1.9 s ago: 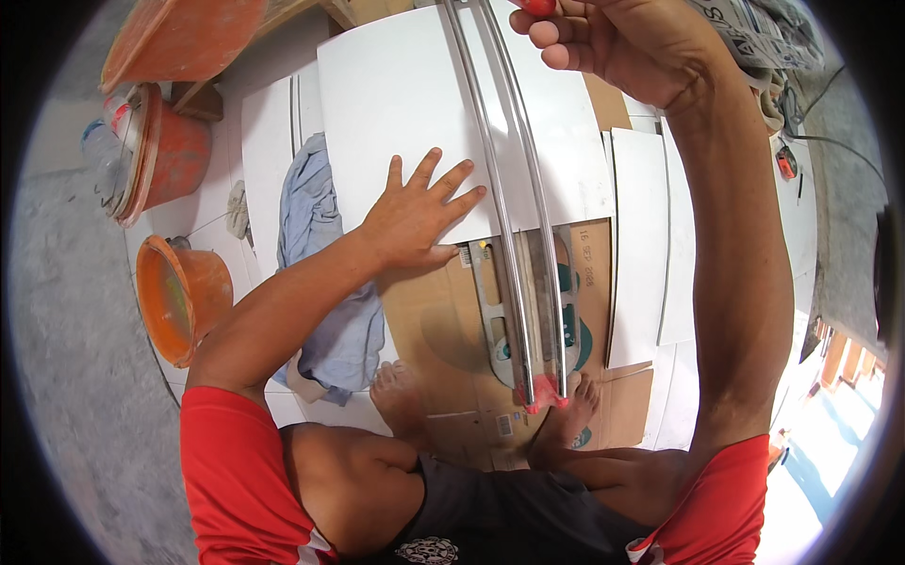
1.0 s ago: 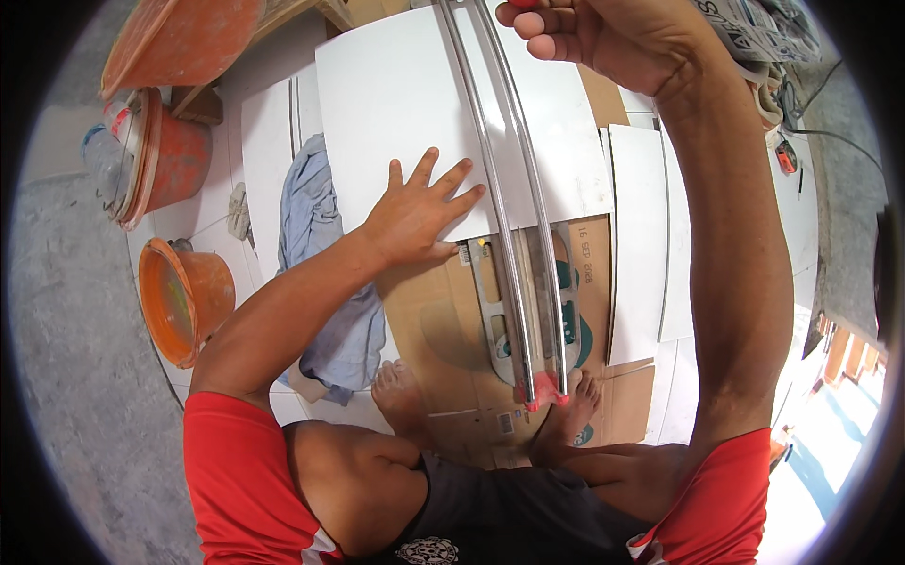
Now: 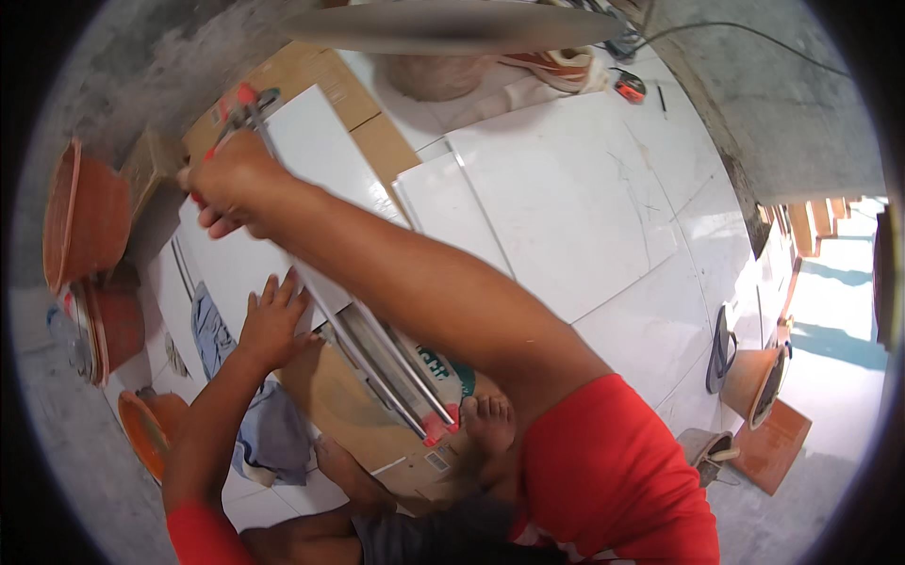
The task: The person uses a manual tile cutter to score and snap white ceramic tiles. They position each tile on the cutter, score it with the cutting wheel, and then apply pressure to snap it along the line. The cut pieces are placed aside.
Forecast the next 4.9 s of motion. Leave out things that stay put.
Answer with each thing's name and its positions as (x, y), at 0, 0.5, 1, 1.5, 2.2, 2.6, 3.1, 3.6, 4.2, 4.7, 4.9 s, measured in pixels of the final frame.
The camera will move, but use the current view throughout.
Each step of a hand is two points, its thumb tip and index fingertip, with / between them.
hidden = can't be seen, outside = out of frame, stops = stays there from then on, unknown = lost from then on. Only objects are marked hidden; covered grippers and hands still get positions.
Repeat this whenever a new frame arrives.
large white ceramic tile: (280, 237) (274, 241) (284, 235) (284, 233) (287, 229) (284, 224) (285, 226) (279, 217) stops
manual tile cutter with red handle: (322, 275) (326, 280) (317, 267) (320, 266) (317, 267) (327, 263) (328, 264) (327, 249) (338, 245) stops
left hand: (311, 342)/(304, 290) (314, 336)/(306, 285) (325, 330)/(342, 272) (320, 327)/(345, 271) (324, 323)/(347, 270) (319, 322)/(347, 268) (327, 320)/(348, 263) (319, 318)/(343, 260) stops
right hand: (184, 178)/(197, 190) (211, 174)/(219, 183) (217, 175)/(226, 173) (219, 169)/(230, 175) (225, 195)/(236, 201) (256, 218)/(271, 212) (258, 218)/(272, 209) (282, 245)/(302, 244) (384, 333)/(400, 324) (388, 333)/(401, 337) (387, 334)/(400, 337)

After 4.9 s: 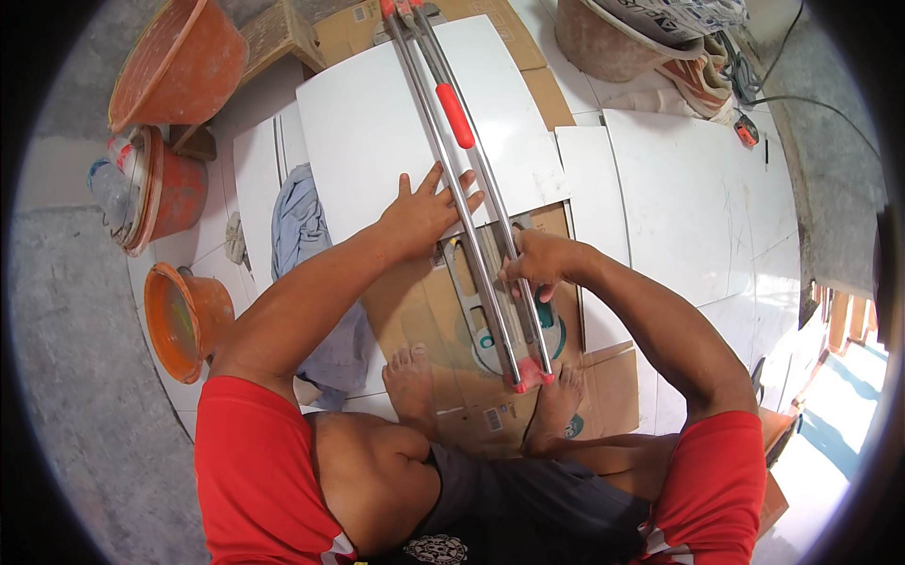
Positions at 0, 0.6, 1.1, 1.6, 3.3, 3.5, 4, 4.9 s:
large white ceramic tile: (421, 127) (423, 128) (422, 131) (421, 131) (420, 150) (427, 139) stops
manual tile cutter with red handle: (474, 172) (474, 174) (473, 175) (469, 175) (433, 126) (440, 118) (448, 123) (481, 147)
left hand: (425, 245)/(479, 194) (425, 247)/(482, 200) (425, 246)/(484, 199) (426, 246)/(481, 198) (420, 55)/(408, 50) (428, 54)/(409, 43) (431, 38)/(412, 43) (433, 36)/(407, 42)
right hand: (504, 275)/(512, 282) (505, 277)/(512, 280) (499, 161)/(514, 183) (434, 82)/(438, 90) (453, 73)/(447, 91) (456, 75)/(451, 95) (472, 76)/(457, 102) (517, 103)/(527, 92)

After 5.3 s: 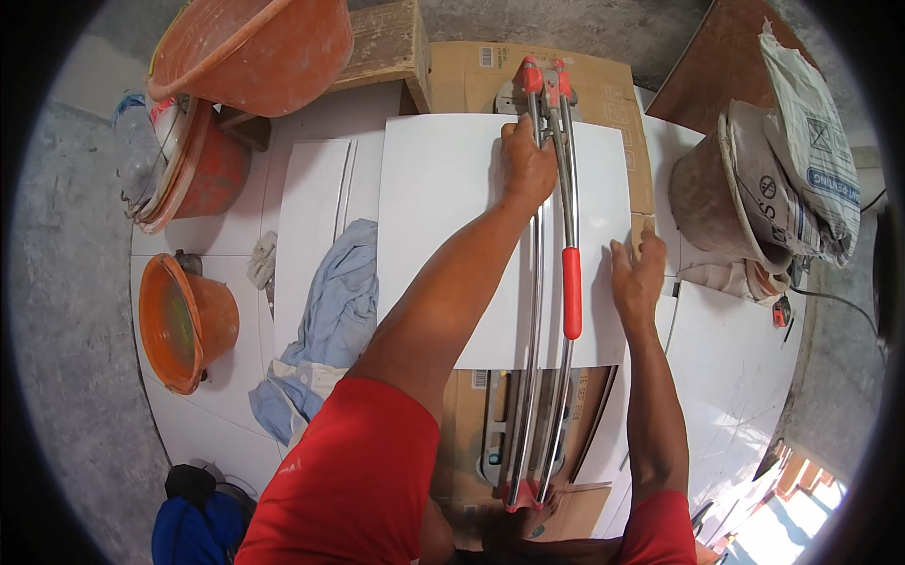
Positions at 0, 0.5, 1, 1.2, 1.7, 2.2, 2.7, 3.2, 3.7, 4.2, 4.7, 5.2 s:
left hand: (563, 135)/(529, 119) (549, 149)/(517, 122) (418, 159)/(375, 142) (420, 160)/(379, 141) (547, 152)/(508, 92) (550, 151)/(511, 103) (556, 148)/(523, 109) (556, 145)/(531, 113) (558, 146)/(518, 106) (557, 145)/(517, 106) (561, 146)/(518, 106) (552, 144)/(517, 107)
right hand: (618, 240)/(643, 224) (553, 301)/(557, 275) (560, 297)/(561, 268) (559, 298)/(562, 270) (562, 297)/(562, 269) (558, 303)/(559, 273) (584, 276)/(569, 274) (615, 239)/(623, 228) (614, 239)/(621, 226) (613, 240)/(620, 230) (540, 363)/(572, 293) (529, 370)/(554, 308)

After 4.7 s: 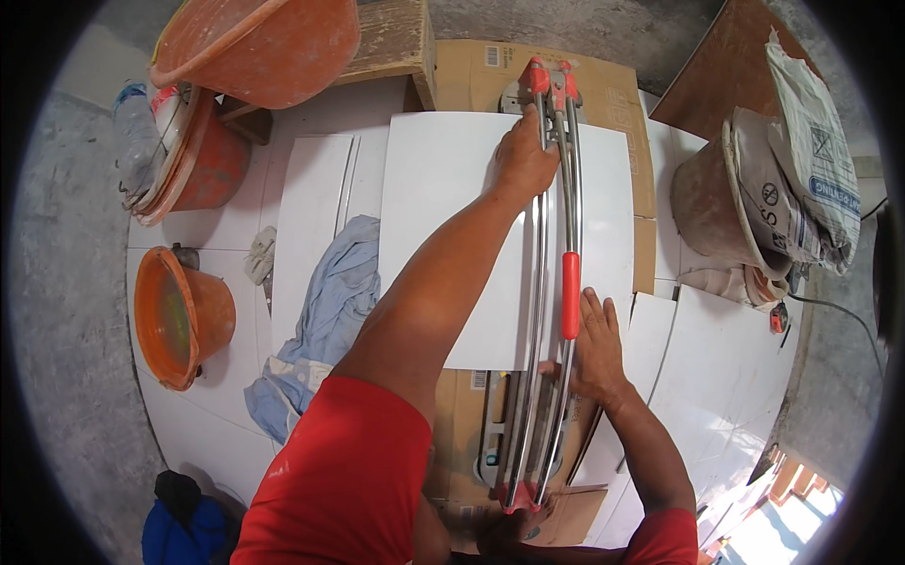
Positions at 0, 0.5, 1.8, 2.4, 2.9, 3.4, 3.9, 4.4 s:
manual tile cutter with red handle: (559, 274) (559, 274) (556, 277) (559, 287) (556, 309) (555, 314) (552, 330) (553, 335)
left hand: (566, 148)/(525, 107) (557, 145)/(524, 108) (552, 146)/(525, 109) (565, 162)/(543, 144) (550, 279)/(539, 250) (530, 387)/(534, 351) (530, 399)/(526, 361) (535, 402)/(540, 357)
right hand: (540, 364)/(574, 295) (529, 371)/(556, 310) (560, 305)/(571, 275) (574, 337)/(575, 300) (545, 475)/(547, 443) (522, 547)/(527, 528) (519, 554)/(523, 536) (520, 557)/(526, 533)

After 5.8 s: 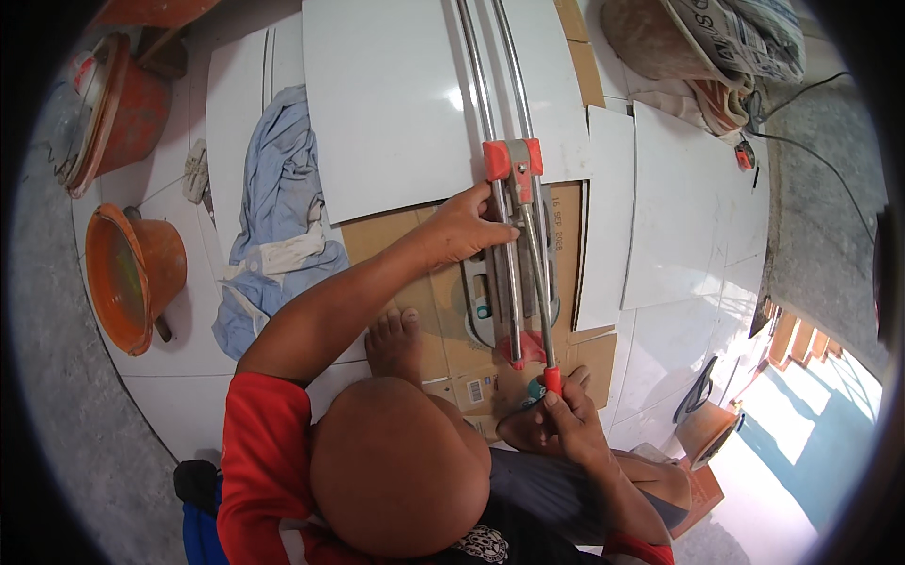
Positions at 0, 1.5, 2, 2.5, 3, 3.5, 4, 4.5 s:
left hand: (517, 231)/(513, 205) (486, 190)/(511, 230) (486, 167)/(509, 209) (488, 170)/(506, 215) (486, 167)/(507, 211) (487, 166)/(507, 212) (486, 166)/(508, 212) (485, 167)/(521, 197)
right hand: (549, 395)/(539, 386) (543, 370)/(549, 340) (542, 367)/(547, 338) (538, 361)/(545, 334) (537, 330)/(541, 303) (538, 288)/(544, 260) (536, 223)/(536, 197) (530, 158)/(529, 140)

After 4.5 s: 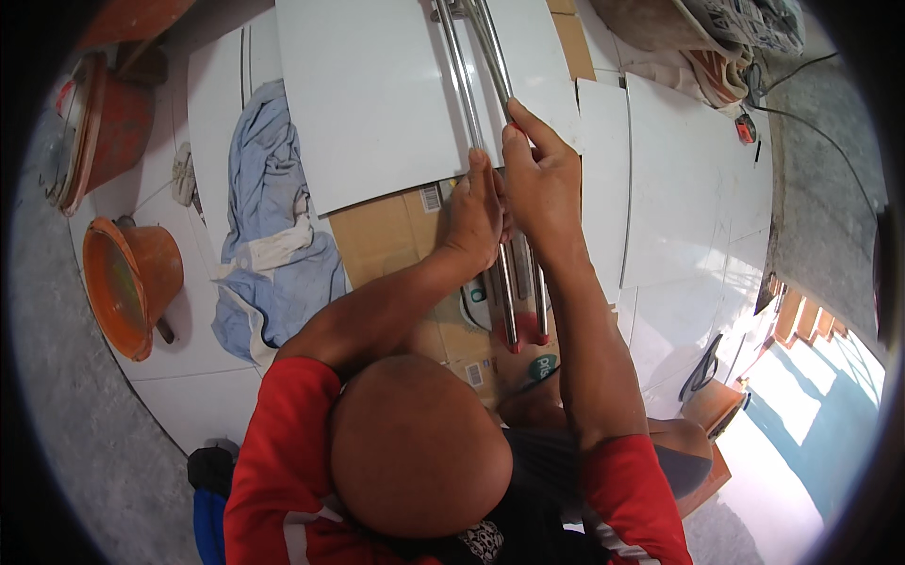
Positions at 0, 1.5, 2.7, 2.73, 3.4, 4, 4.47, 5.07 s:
large white ceramic tile: (424, 78) (424, 78) (424, 78) (424, 78) (424, 78) (424, 78) (424, 78) (434, 52)
manual tile cutter with red handle: (492, 120) (491, 109) (488, 103) (487, 102) (489, 103) (493, 109) (501, 115) (501, 115)
left hand: (472, 149)/(512, 179) (477, 152)/(498, 193) (456, 151)/(476, 185) (455, 151)/(476, 186) (464, 151)/(483, 189) (467, 152)/(488, 188) (429, 186)/(413, 203) (425, 184)/(438, 119)
right hand: (516, 139)/(515, 119) (486, 17)/(489, 11) (461, 54)/(475, 46) (460, 54)/(474, 46) (470, 55)/(483, 49) (576, 157)/(581, 151) (612, 231)/(610, 219) (544, 132)/(551, 137)

